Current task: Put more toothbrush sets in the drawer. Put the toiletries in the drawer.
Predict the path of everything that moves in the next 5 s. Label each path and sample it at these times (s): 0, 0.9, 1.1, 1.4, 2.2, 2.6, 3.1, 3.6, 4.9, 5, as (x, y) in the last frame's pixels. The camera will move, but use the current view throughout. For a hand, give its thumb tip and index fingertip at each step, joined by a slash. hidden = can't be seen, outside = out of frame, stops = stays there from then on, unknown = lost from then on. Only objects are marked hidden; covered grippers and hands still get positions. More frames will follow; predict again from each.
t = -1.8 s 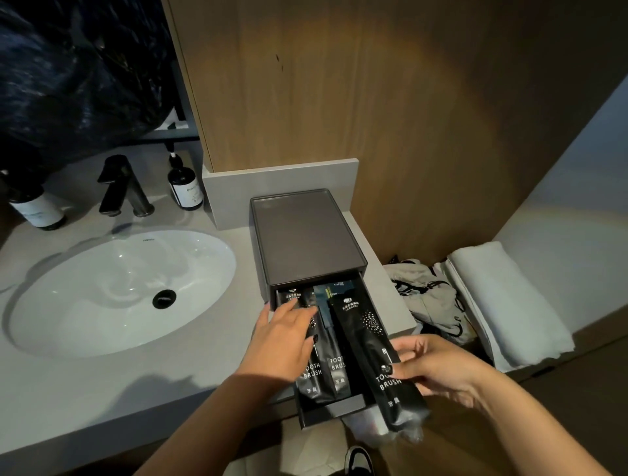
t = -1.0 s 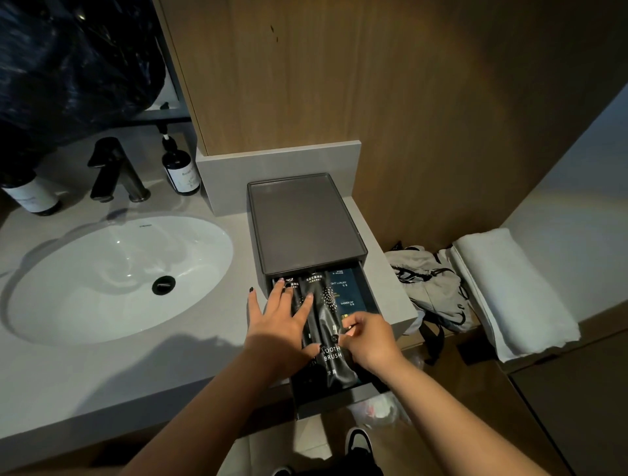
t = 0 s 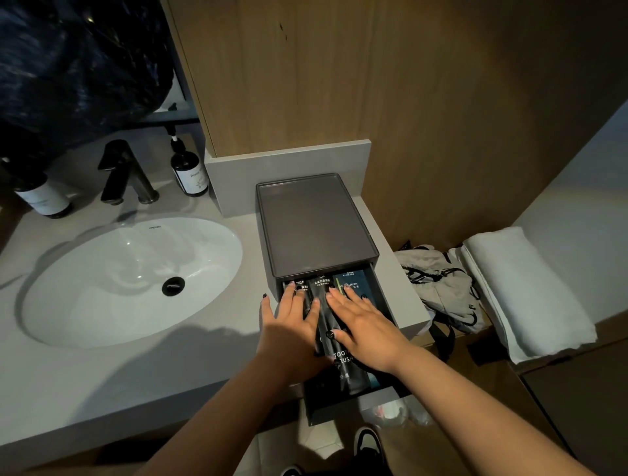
left hand: (337, 351)/(316, 293) (289, 338)/(272, 286) (302, 356)/(277, 298) (345, 439)/(306, 372) outside outside outside outside outside outside
right hand: (332, 327)/(326, 288) (343, 321)/(340, 273) (361, 328)/(354, 273) (405, 392)/(389, 323) outside/(208, 443) outside outside outside outside outside

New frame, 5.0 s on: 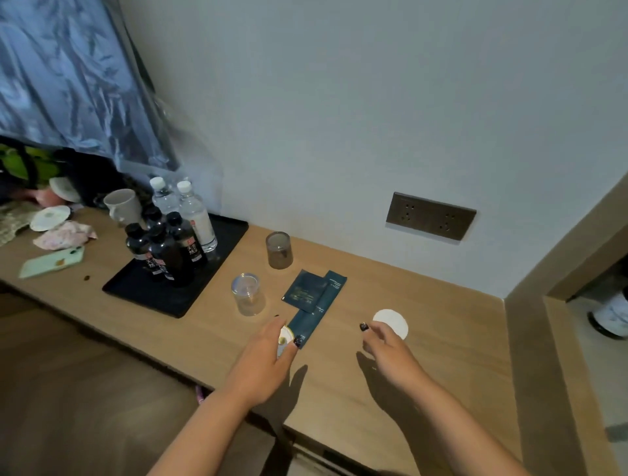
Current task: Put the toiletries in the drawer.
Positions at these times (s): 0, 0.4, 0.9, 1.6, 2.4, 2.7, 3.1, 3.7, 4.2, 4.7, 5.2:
long teal comb packet: (319, 308) (319, 308) (319, 308) (312, 307) (334, 313) (424, 428) outside hidden hidden outside hidden
square teal shower cap packet: (305, 291) (305, 291) (304, 288) (314, 285) (369, 281) outside hidden hidden hidden hidden hidden
left hand: (297, 339)/(290, 311) (289, 310)/(284, 287) (274, 264)/(278, 247) (254, 250)/(263, 238) (319, 316)/(333, 306) (388, 428)/(404, 424) outside unknown
right hand: (362, 328)/(361, 326) (354, 307)/(352, 318) (310, 284)/(335, 298) (311, 293)/(317, 292) (370, 291)/(373, 282) outside unknown

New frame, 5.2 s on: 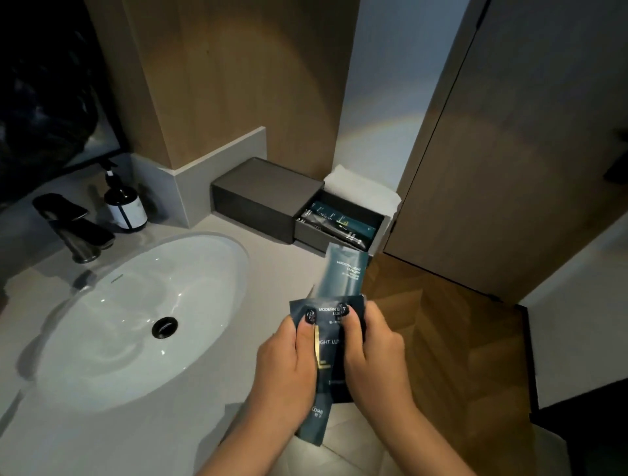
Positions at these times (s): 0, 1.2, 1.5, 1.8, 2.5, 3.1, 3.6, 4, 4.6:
long teal comb packet: (332, 334) (405, 197) (365, 202) (357, 195) (355, 190) (353, 203) (337, 207) (334, 213) hidden
square teal shower cap packet: (332, 345) (346, 211) (348, 215) (344, 208) (335, 211) (302, 213) (300, 221) (309, 219) (330, 213)
left hand: (306, 316)/(314, 341) (331, 192)/(327, 176) (335, 190)/(344, 173) (333, 185)/(343, 181) (331, 198)/(338, 194) (307, 206)/(278, 189) (301, 215)/(286, 199) (310, 213)/(298, 198) (331, 214)/(308, 196)
right hand: (346, 308)/(337, 317) (409, 185)/(403, 187) (366, 187)/(364, 191) (353, 183)/(354, 186) (367, 202)/(353, 186) (366, 215)/(360, 201) (346, 218)/(343, 210) (351, 225)/(336, 207) (345, 210)/(342, 211)

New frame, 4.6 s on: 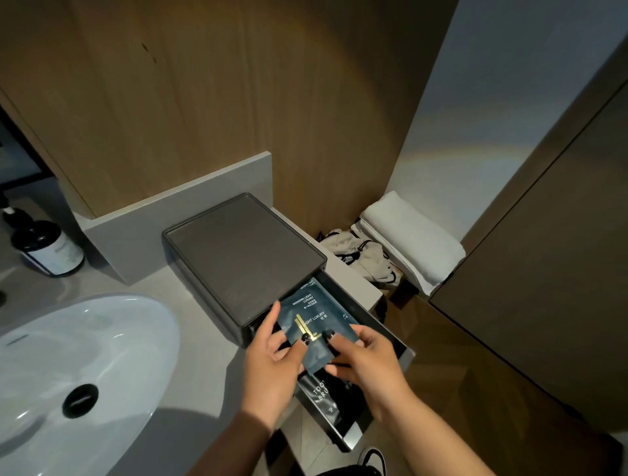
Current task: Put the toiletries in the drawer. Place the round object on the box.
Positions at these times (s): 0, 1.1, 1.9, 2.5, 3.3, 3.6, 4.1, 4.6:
square teal shower cap packet: (314, 324) (320, 304) (320, 298) (314, 302) (314, 302) (314, 302) hidden hidden
left hand: (304, 341)/(278, 297) (325, 327)/(318, 291) (329, 315)/(314, 279) (332, 355)/(285, 321) outside unknown
right hand: (331, 338)/(329, 333) (376, 314)/(368, 300) (371, 317)/(353, 309) (355, 311)/(334, 288) outside outside unknown

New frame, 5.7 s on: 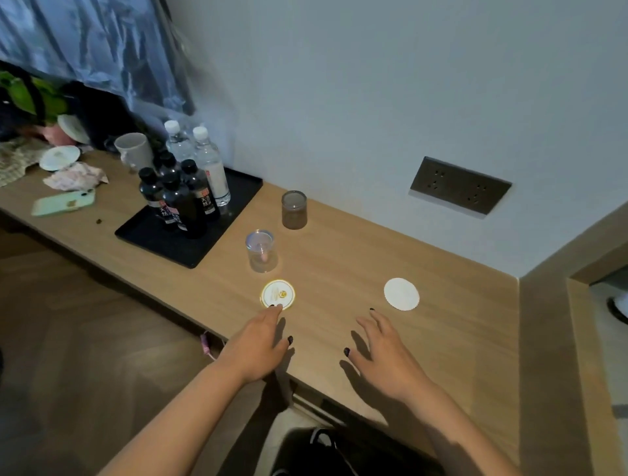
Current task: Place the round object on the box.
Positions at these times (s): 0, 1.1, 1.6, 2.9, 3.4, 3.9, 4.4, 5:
round white gold-rimmed coaster: (278, 294) (280, 294) (285, 307) (335, 282) (368, 242) (370, 191) (362, 247) outside
round white gold-rimmed coaster: (401, 293) (399, 293) (403, 297) (407, 304) (403, 230) (412, 226) (415, 300) outside
left hand: (290, 335)/(281, 299) (281, 300)/(278, 278) (284, 300)/(280, 297) (335, 283)/(319, 256) (369, 236)/(381, 237) (382, 204)/(389, 185) (377, 274)/(388, 247) outside
right hand: (348, 345)/(356, 313) (384, 293)/(392, 279) (391, 299)/(413, 289) (404, 303)/(420, 296) (420, 243)/(414, 220) (417, 239)/(406, 207) (421, 297)/(436, 270) outside

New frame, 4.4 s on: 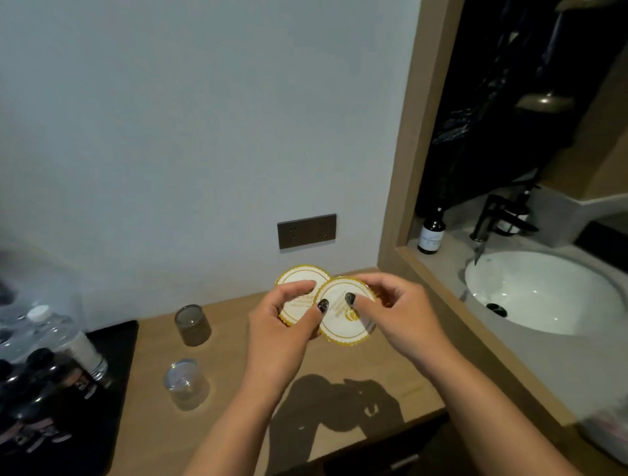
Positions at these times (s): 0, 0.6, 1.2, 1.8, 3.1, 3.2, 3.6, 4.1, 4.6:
round white gold-rimmed coaster: (303, 294) (476, 364) outside outside outside outside outside outside outside
round white gold-rimmed coaster: (345, 310) (517, 343) outside outside outside outside outside outside outside
left hand: (321, 305)/(317, 284) (478, 354)/(505, 365) outside outside outside outside outside outside outside
right hand: (352, 300)/(348, 279) (537, 359)/(532, 366) outside outside outside outside outside outside outside

